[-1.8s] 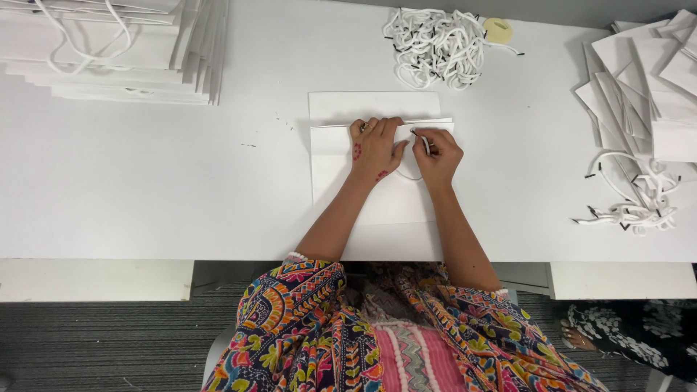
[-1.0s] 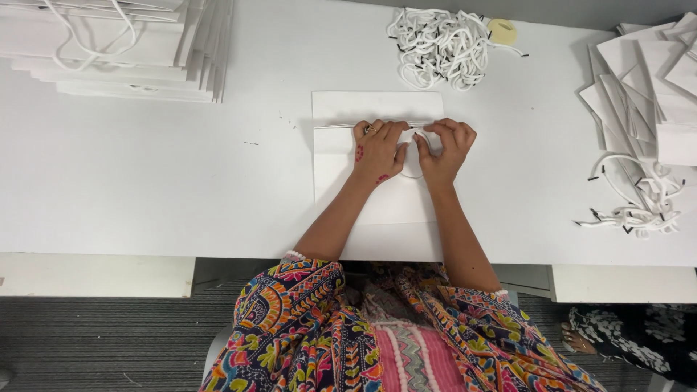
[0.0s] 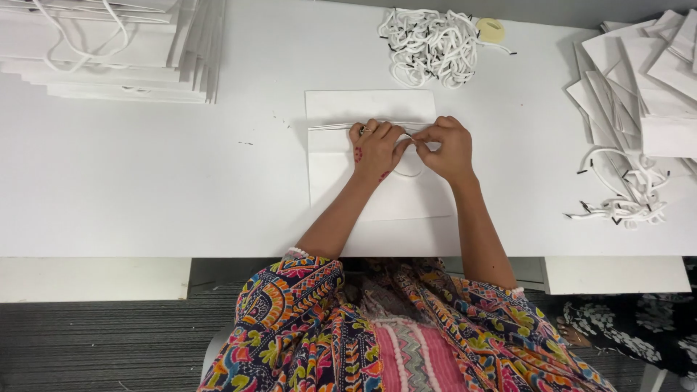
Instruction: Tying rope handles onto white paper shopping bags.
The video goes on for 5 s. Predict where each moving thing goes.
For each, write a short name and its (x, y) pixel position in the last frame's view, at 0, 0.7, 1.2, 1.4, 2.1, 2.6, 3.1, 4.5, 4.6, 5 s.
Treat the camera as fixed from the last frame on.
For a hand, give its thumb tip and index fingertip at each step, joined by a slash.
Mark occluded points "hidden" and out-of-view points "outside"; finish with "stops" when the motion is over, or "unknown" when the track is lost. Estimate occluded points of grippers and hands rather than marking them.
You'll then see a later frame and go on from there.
white paper bag with round logo: (377, 156) (377, 153) (378, 153) (376, 155) (374, 153) (373, 152) (374, 150) (337, 145) (316, 113) (87, 55)
white rope handle: (408, 175) (415, 174) (415, 176) (413, 178) (409, 176) (413, 163) (405, 187) (400, 172) (386, 139) hidden
left hand: (408, 139)/(402, 134) (411, 140)/(401, 142) (415, 142)/(401, 142) (413, 141)/(401, 140) (405, 133)/(401, 134) (403, 133)/(397, 119) (389, 136)/(379, 151) (295, 125)/(277, 119) (265, 110)/(246, 108) (184, 91)/(193, 88)
right hand: (419, 142)/(416, 136) (414, 140)/(413, 136) (418, 130)/(416, 130) (416, 134)/(411, 136) (411, 155)/(414, 152) (422, 159)/(426, 164) (423, 151)/(427, 156) (429, 125)/(426, 112) (441, 118)/(432, 111) (432, 124)/(426, 122)

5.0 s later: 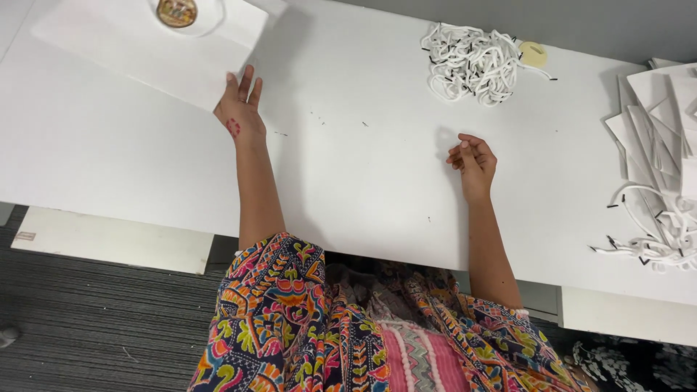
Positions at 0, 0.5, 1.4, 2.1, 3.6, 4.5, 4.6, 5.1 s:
white paper bag with round logo: (158, 30) (131, 14) outside stops
white paper bag with round logo: hidden hidden hidden outside outside outside outside (679, 138)
left hand: (227, 75)/(236, 73) (192, 65)/(144, 68) (274, 56)/(231, 54) (435, 143)/(424, 116) (435, 148)/(433, 138) stops
right hand: (465, 140)/(458, 137) (460, 144)/(457, 140) (456, 147)/(454, 144) (499, 145)/(500, 136) (648, 179)/(663, 154) (652, 136)/(682, 119) (666, 141)/outside (559, 166)/(556, 171)

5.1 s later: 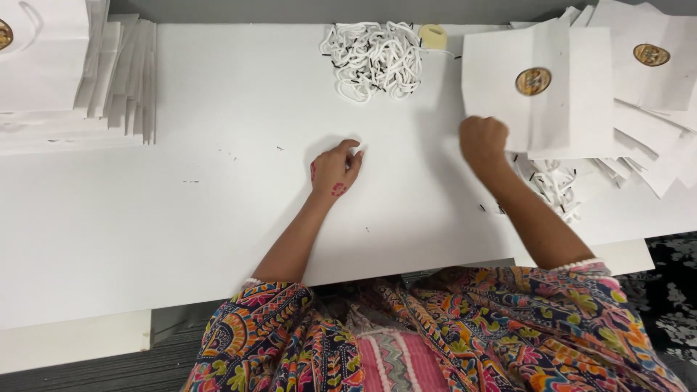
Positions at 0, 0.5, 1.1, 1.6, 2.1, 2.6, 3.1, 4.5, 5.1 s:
white paper bag with round logo: (536, 89) (433, 167) (364, 188) (338, 181) stops
small bunch of white ropes: (550, 187) (550, 187) (550, 187) (550, 187) (504, 183) (416, 143) (420, 149) (406, 58) (391, 75)
left hand: (359, 154)/(356, 147) (359, 148)/(357, 157) (291, 145)/(296, 136) (325, 214)/(321, 147) stops
right hand: (478, 135)/(476, 141) (368, 162)/(384, 148) (400, 178)/(426, 144) (419, 144)/(434, 131) (523, 156)/(552, 155) (429, 129)/(453, 132) (442, 109)/(454, 114) (434, 51)/(450, 19) (435, 104)/(437, 100)

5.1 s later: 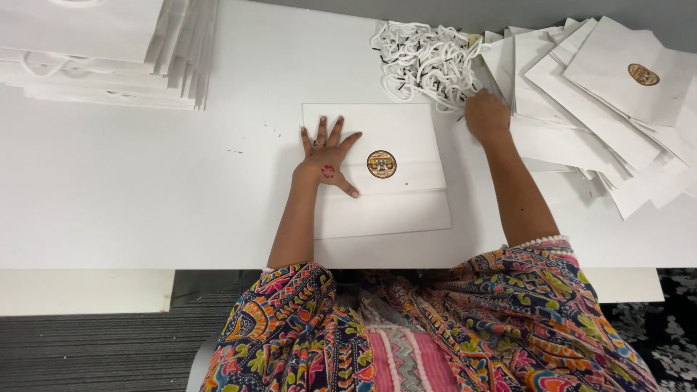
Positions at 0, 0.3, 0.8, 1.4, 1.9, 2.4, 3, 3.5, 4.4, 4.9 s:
white rope handle: hidden hidden (413, 87) (407, 123) (397, 160) (402, 168) (395, 162) stops
right hand: (470, 110)/(472, 107) (445, 95)/(440, 86) (410, 81)/(409, 79) (374, 111)/(368, 110) (346, 145)/(343, 143) (355, 164)/(351, 162) (349, 167)/(343, 166) (351, 170)/(345, 168) (347, 172)/(345, 160) (348, 171)/(352, 169)

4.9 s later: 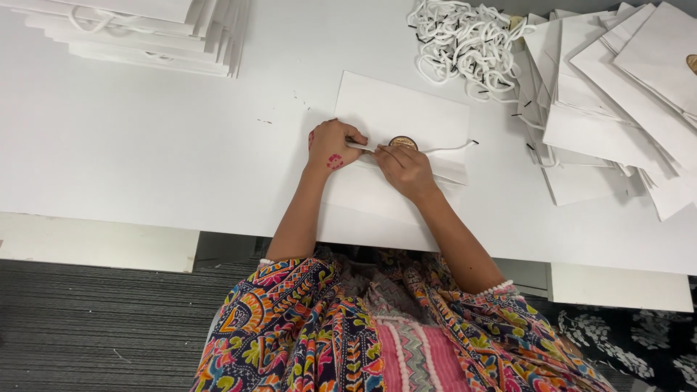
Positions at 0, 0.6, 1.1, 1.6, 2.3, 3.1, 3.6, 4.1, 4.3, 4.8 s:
white paper bag with round logo: (394, 151) (394, 150) (393, 153) (394, 154) (394, 156) (393, 156) (390, 155) (385, 141) stops
white rope handle: (425, 151) (418, 150) (417, 152) (400, 113) (398, 134) (401, 122) (391, 129) (381, 123) stops
left hand: (361, 147)/(363, 145) (356, 147)/(362, 145) (352, 148)/(360, 148) (351, 149)/(358, 149) (352, 151)/(359, 150) (373, 173)/(401, 140) (413, 175)/(415, 166) (406, 158)/(406, 138) (410, 166)/(407, 141) (410, 163)/(404, 145)
right hand: (375, 154)/(380, 153) (385, 148)/(383, 140) (426, 149)/(432, 157) (458, 100)/(441, 92) (411, 138)/(419, 139) (432, 118)/(430, 115) (428, 119)/(429, 116) (418, 128)/(422, 113) (421, 140)/(426, 122) (416, 148)/(421, 132)

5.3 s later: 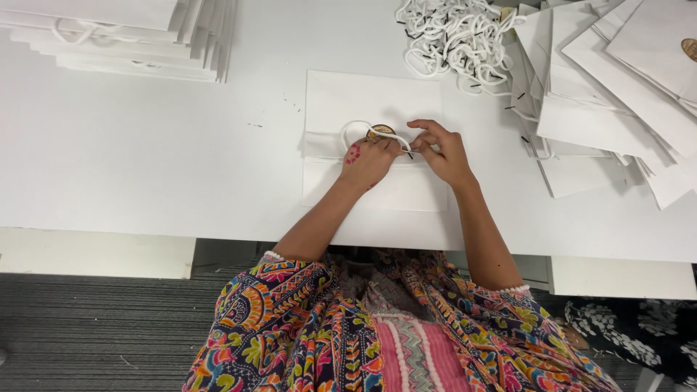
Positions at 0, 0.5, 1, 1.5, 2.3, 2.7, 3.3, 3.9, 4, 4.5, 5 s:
left hand: (402, 152)/(388, 153) (400, 151)/(388, 152) (397, 147)/(385, 151) (399, 147)/(388, 150) (392, 150)/(401, 146) (396, 149)/(398, 149) (393, 151)/(398, 151) (392, 150)/(406, 132) (399, 149)/(399, 132) (399, 150)/(394, 152) (398, 150)/(393, 151)
right hand: (416, 143)/(413, 125) (411, 160)/(418, 141) (411, 155)/(412, 150) (411, 151)/(415, 150) (406, 158)/(413, 153) (400, 153)/(407, 157) (401, 161)/(405, 158) (415, 135)/(414, 132) (409, 138)/(409, 136) (416, 139)/(416, 150) (414, 151)/(416, 151)

